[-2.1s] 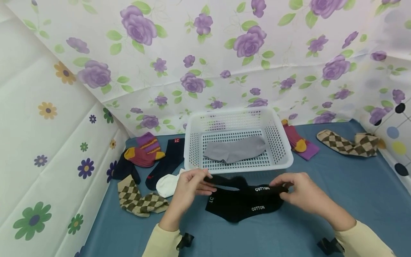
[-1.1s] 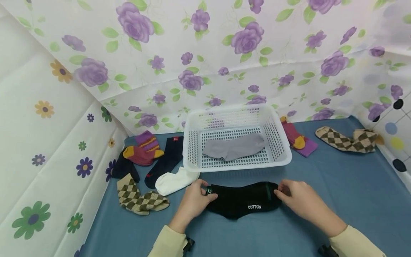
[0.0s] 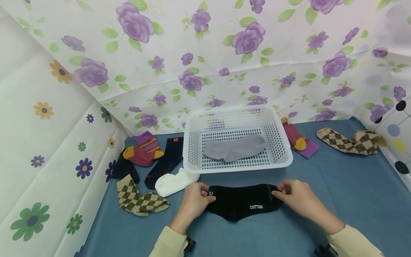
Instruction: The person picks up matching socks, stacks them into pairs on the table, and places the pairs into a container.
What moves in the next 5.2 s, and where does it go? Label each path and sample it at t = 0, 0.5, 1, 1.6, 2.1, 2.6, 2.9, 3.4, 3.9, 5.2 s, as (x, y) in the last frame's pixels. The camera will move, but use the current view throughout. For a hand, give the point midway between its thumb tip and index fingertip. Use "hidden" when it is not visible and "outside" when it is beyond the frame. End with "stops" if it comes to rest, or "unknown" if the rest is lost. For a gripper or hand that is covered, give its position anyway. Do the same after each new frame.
black COTTON ankle sock: (243, 200) (244, 202) (245, 201) (247, 196) (245, 193) (246, 195) (249, 190) (244, 164) (237, 140) (234, 147)
left hand: (210, 191) (211, 193) (211, 198) (217, 197) (217, 184) (221, 192) (217, 188) (208, 160) (202, 138) (207, 141)
right hand: (271, 191) (274, 193) (267, 190) (271, 189) (264, 189) (265, 190) (272, 183) (272, 157) (267, 130) (258, 134)

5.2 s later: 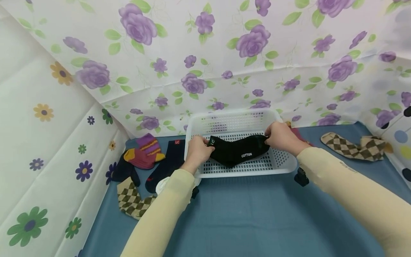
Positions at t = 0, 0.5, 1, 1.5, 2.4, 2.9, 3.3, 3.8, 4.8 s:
maroon sock with purple and yellow stripes: (297, 135) (297, 135) (297, 135) (297, 135) (297, 135) (297, 135) (291, 138) (300, 155) (258, 203)
left hand: (209, 144) (209, 146) (211, 141) (209, 147) (216, 185) (221, 196) (218, 196) (218, 196) (232, 195)
right hand: (261, 138) (261, 140) (267, 127) (289, 131) (301, 134) (294, 135) (290, 141) (302, 158) (263, 190)

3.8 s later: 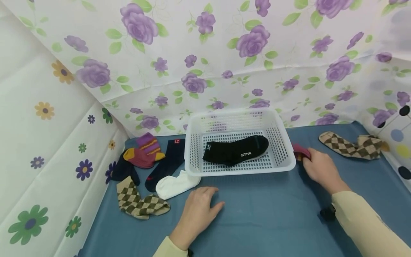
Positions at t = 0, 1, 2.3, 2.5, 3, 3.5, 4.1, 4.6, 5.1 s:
maroon sock with purple and yellow stripes: (301, 151) (261, 194) (259, 184) (264, 184) (260, 186) (259, 187) (253, 203) (251, 204) (249, 204)
left hand: (219, 195) (232, 193) (239, 192) (233, 188) (221, 191) (209, 191) (204, 188) (201, 189) (212, 192)
right hand: (301, 157) (263, 189) (269, 176) (279, 169) (289, 164) (294, 174) (286, 190) (280, 189) (273, 195)

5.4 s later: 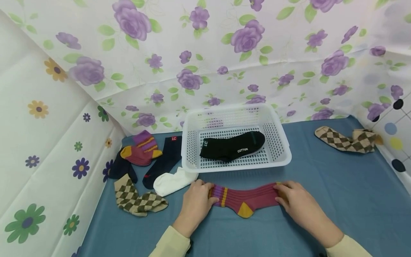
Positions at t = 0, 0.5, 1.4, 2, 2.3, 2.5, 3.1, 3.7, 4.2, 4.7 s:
maroon sock with purple and yellow stripes: (141, 150) (141, 150) (142, 144) (143, 146) (143, 144) (142, 142) (150, 131) (200, 150) (228, 177) (246, 178)
left hand: (213, 190) (190, 181) (153, 147) (155, 154) (143, 152) (136, 148) (142, 130) (190, 145) (222, 170) (236, 184)
right hand: (270, 192) (268, 193) (269, 192) (269, 192) (268, 192) (268, 192) (268, 192) (268, 192) (253, 186) (243, 182)

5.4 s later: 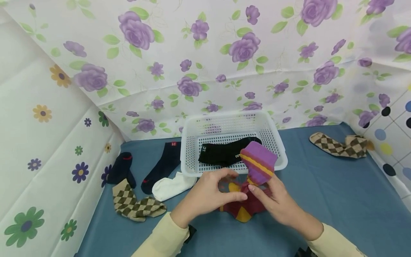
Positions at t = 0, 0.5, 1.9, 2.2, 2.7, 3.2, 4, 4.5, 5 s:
maroon sock with purple and yellow stripes: (254, 173) (244, 179) (235, 179) (237, 186) (244, 200) stops
left hand: (239, 184) (240, 166) (188, 160) (187, 168) (193, 190) (195, 191) (196, 195) (195, 193) (196, 198)
right hand: (246, 177) (240, 180) (269, 182) (277, 180) (279, 189) (277, 192) (279, 199) (275, 188) (273, 192)

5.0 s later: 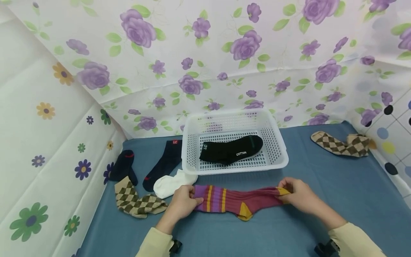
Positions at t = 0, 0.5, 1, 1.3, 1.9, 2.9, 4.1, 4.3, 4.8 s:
maroon sock with purple and yellow stripes: (243, 201) (243, 200) (244, 198) (244, 192) (242, 166) (234, 149) stops
left hand: (197, 196) (201, 190) (199, 188) (196, 182) (194, 161) (196, 140) (203, 152) (203, 147) (197, 158)
right hand: (274, 191) (267, 187) (277, 188) (284, 181) (279, 151) (259, 133) (256, 144) (257, 142) (285, 134)

